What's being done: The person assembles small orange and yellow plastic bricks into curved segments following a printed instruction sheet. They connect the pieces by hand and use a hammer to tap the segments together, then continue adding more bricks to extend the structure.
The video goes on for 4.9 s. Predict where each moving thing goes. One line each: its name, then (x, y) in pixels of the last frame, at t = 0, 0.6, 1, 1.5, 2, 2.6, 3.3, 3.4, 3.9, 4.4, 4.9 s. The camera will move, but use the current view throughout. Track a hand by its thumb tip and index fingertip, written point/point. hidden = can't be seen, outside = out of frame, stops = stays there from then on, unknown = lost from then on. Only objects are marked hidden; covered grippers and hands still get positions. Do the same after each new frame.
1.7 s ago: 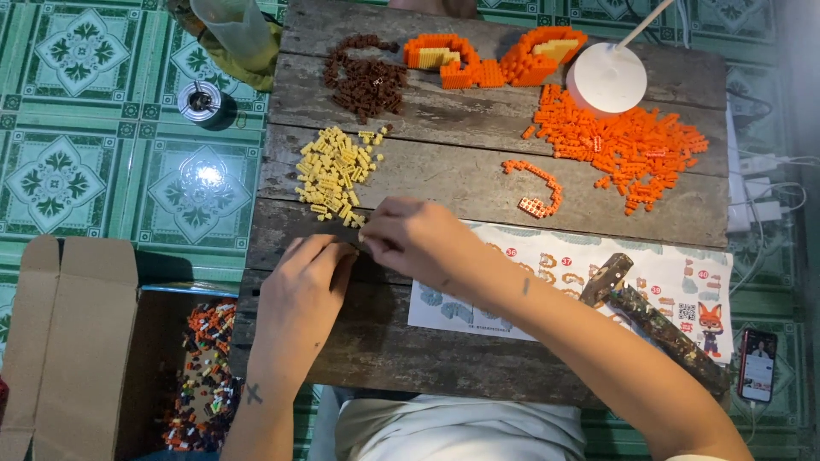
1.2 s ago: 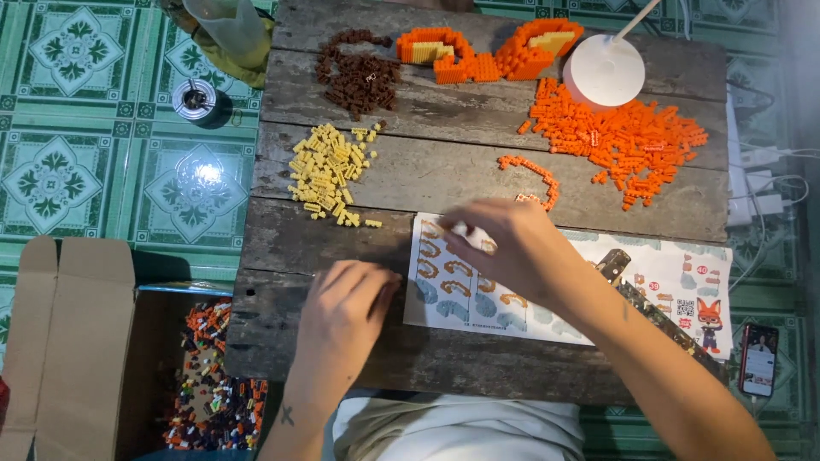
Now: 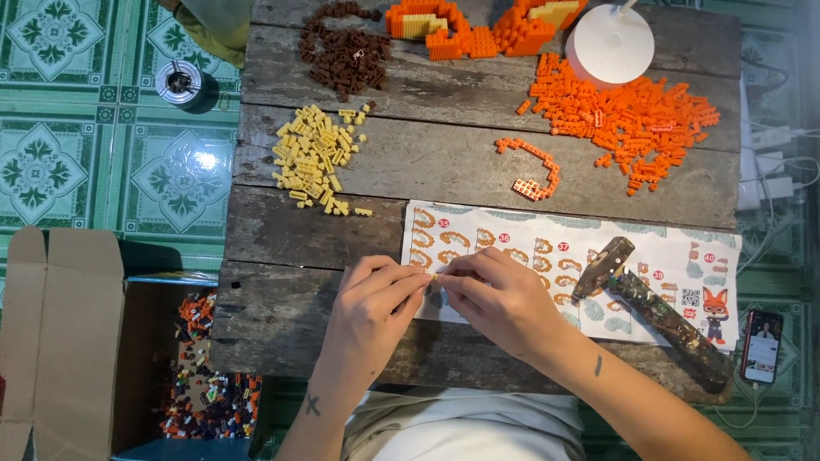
yellow brick strip: (430, 273) (430, 273) (431, 272) (435, 277) (439, 278) (448, 280) (446, 279) (446, 279) (447, 279) (439, 271) (408, 273)
left hand: (420, 298)/(428, 276) (418, 296)/(426, 274) (409, 284)/(418, 267) (369, 135)/(371, 133) (445, 322)/(448, 315) (443, 320)/(437, 282) (442, 324)/(440, 282) (442, 324)/(440, 282) (444, 323)/(441, 282) (426, 318)/(426, 278) (335, 225)/(333, 218)
right hand: (451, 290)/(444, 280) (449, 292)/(439, 281) (450, 294)/(446, 287) (476, 280)/(463, 270) (464, 326)/(462, 313) (480, 301)/(473, 289) (464, 297)/(464, 287) (463, 298)/(461, 286) (464, 297)/(462, 286) (453, 290)/(450, 279) (376, 221)/(378, 215)

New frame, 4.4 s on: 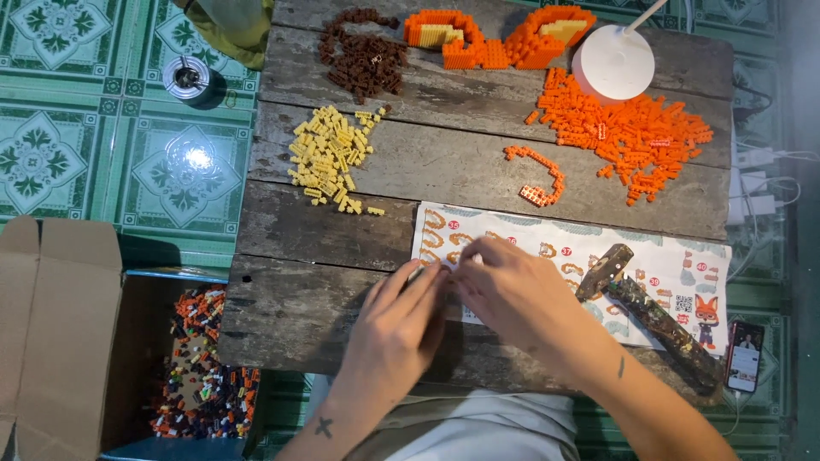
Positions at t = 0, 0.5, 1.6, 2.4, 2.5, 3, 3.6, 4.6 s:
yellow brick strip: (448, 266) (418, 266) (449, 277) stops
left hand: (436, 311)/(438, 271) (350, 215)/(348, 208) (443, 302)/(447, 285) stops
right hand: (462, 285)/(459, 274) (390, 214)/(390, 208) (487, 306)/(482, 291) (467, 305)/(464, 293) (467, 302)/(465, 292) (471, 300)/(465, 286) (469, 292)/(464, 281) (475, 297)/(471, 288)

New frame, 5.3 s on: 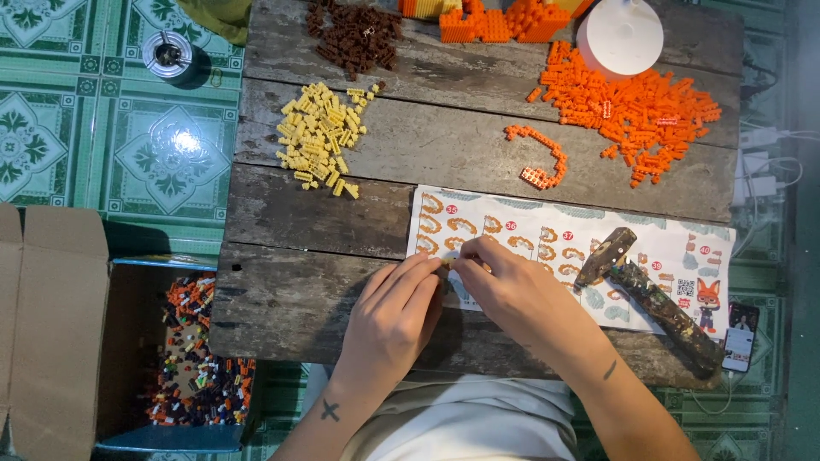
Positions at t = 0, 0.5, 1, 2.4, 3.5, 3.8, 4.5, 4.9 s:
curved orange brick segment: (542, 156) (542, 156) (542, 156) (542, 156) (545, 159) (547, 155) (473, 253) (463, 246)
yellow brick strip: (446, 262) (465, 269) (497, 289) (482, 297) (563, 288) (536, 286) (503, 296) (452, 255)
left hand: (433, 299)/(438, 276) (431, 303)/(430, 289) (458, 314)/(456, 298) (457, 327)/(452, 320) (488, 133)/(529, 104) (496, 125)/(508, 121) (438, 271)/(441, 229) (433, 265)/(433, 241)
right hand: (470, 283)/(460, 266) (485, 286)/(473, 267) (491, 308)/(495, 290) (476, 319)/(476, 297) (560, 305)/(571, 264) (537, 307)/(545, 272) (517, 303)/(510, 289) (472, 269)/(461, 253)

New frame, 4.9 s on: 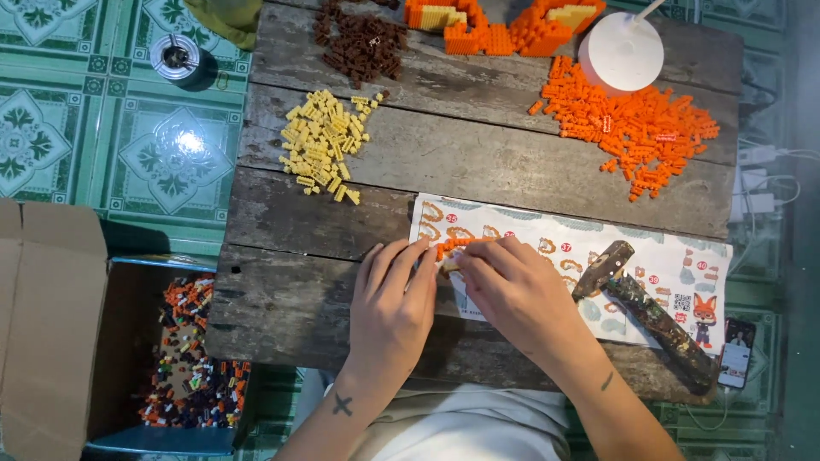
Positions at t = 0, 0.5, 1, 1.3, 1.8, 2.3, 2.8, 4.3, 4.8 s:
left hand: (431, 271)/(432, 248) (431, 279)/(433, 248) (432, 276)/(432, 248) (431, 275)/(433, 248) (432, 276)/(432, 247) (437, 269)/(442, 248) (434, 271)/(444, 249) (440, 261)/(440, 248) (442, 259)/(441, 245)
right hand: (470, 277)/(459, 260) (465, 276)/(454, 259) (464, 273)/(451, 256) (464, 273)/(450, 256) (464, 272)/(449, 255) (465, 268)/(457, 260) (465, 270)/(460, 263) (454, 266)/(450, 261) (455, 264)/(451, 260)

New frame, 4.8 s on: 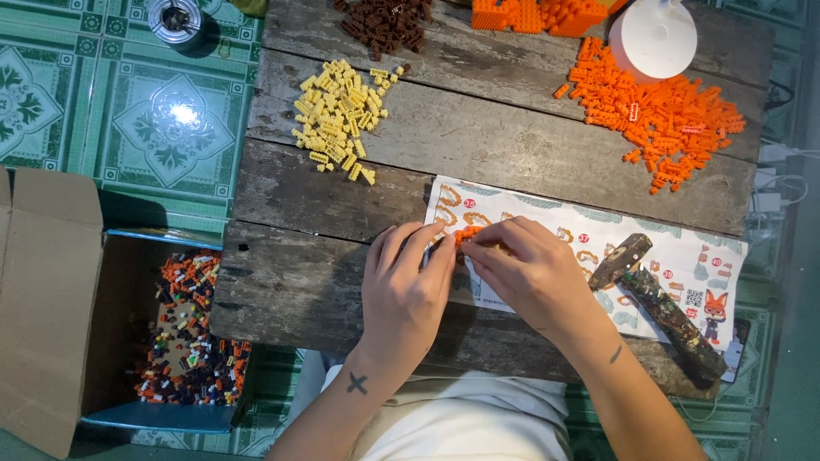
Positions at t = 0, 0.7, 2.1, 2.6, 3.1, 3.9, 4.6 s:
curved orange brick segment: (471, 239) (496, 243) (546, 171) (538, 160) (576, 142) (538, 182) (589, 211)
orange and yellow brick fox ears assembly: (528, 13) (528, 13) (528, 13) (528, 13) (528, 13) outside (495, 200)
yellow brick strip: hidden (488, 241) (548, 162) (537, 155) (579, 138) (528, 172) (586, 207)
left hand: (460, 248)/(460, 233) (463, 239)/(465, 218) (521, 205)/(519, 195) (517, 189)/(512, 179) (525, 104)/(527, 75) (494, 2)/outside (481, 216)/(498, 173)
right hand: (474, 253)/(470, 249) (523, 249)/(517, 226) (540, 201)/(548, 167) (534, 192)/(541, 150) (577, 172)/(590, 125) (570, 178)/(563, 154) (597, 260)/(618, 159)

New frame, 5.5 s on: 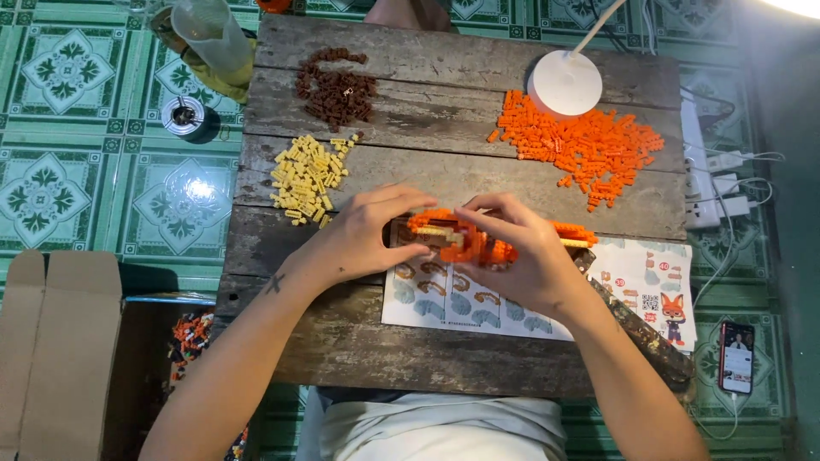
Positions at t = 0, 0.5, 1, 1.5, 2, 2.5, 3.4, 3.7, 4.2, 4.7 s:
worn hammer with dark handle: (624, 320) (624, 320) (615, 313) (611, 309) (616, 345) (683, 356) (675, 322) (656, 329) (539, 320) (516, 317)
curved orange brick segment: (445, 232) (448, 226) (446, 221) (456, 223) (462, 223) (489, 230) (448, 246) (468, 248) stops
orange and yellow brick fox ears assembly: (497, 243) (500, 238) (492, 238) (506, 239) (512, 240) (543, 253) (500, 265) (517, 265) stops
yellow brick strip: (436, 232) (438, 226) (440, 225) (450, 226) (457, 228) (483, 234) (440, 251) (459, 253) stops
left hand: (424, 252)/(436, 199) (429, 233)/(439, 204) (428, 230)/(438, 201) (435, 234)/(441, 206) (440, 233)/(448, 203) (465, 240)/(477, 206) (425, 257)/(434, 227) (444, 260)/(455, 230) (450, 260)/(461, 232) (452, 259)/(463, 233)
right hand: (457, 266)/(454, 205) (459, 264)/(455, 206) (519, 273)/(518, 210) (622, 346)/(634, 306) (641, 390)/(634, 346) (670, 405)/(695, 359) (661, 363)/(685, 327) (642, 375)/(676, 334) (561, 375)/(555, 333) (544, 368)/(534, 323)

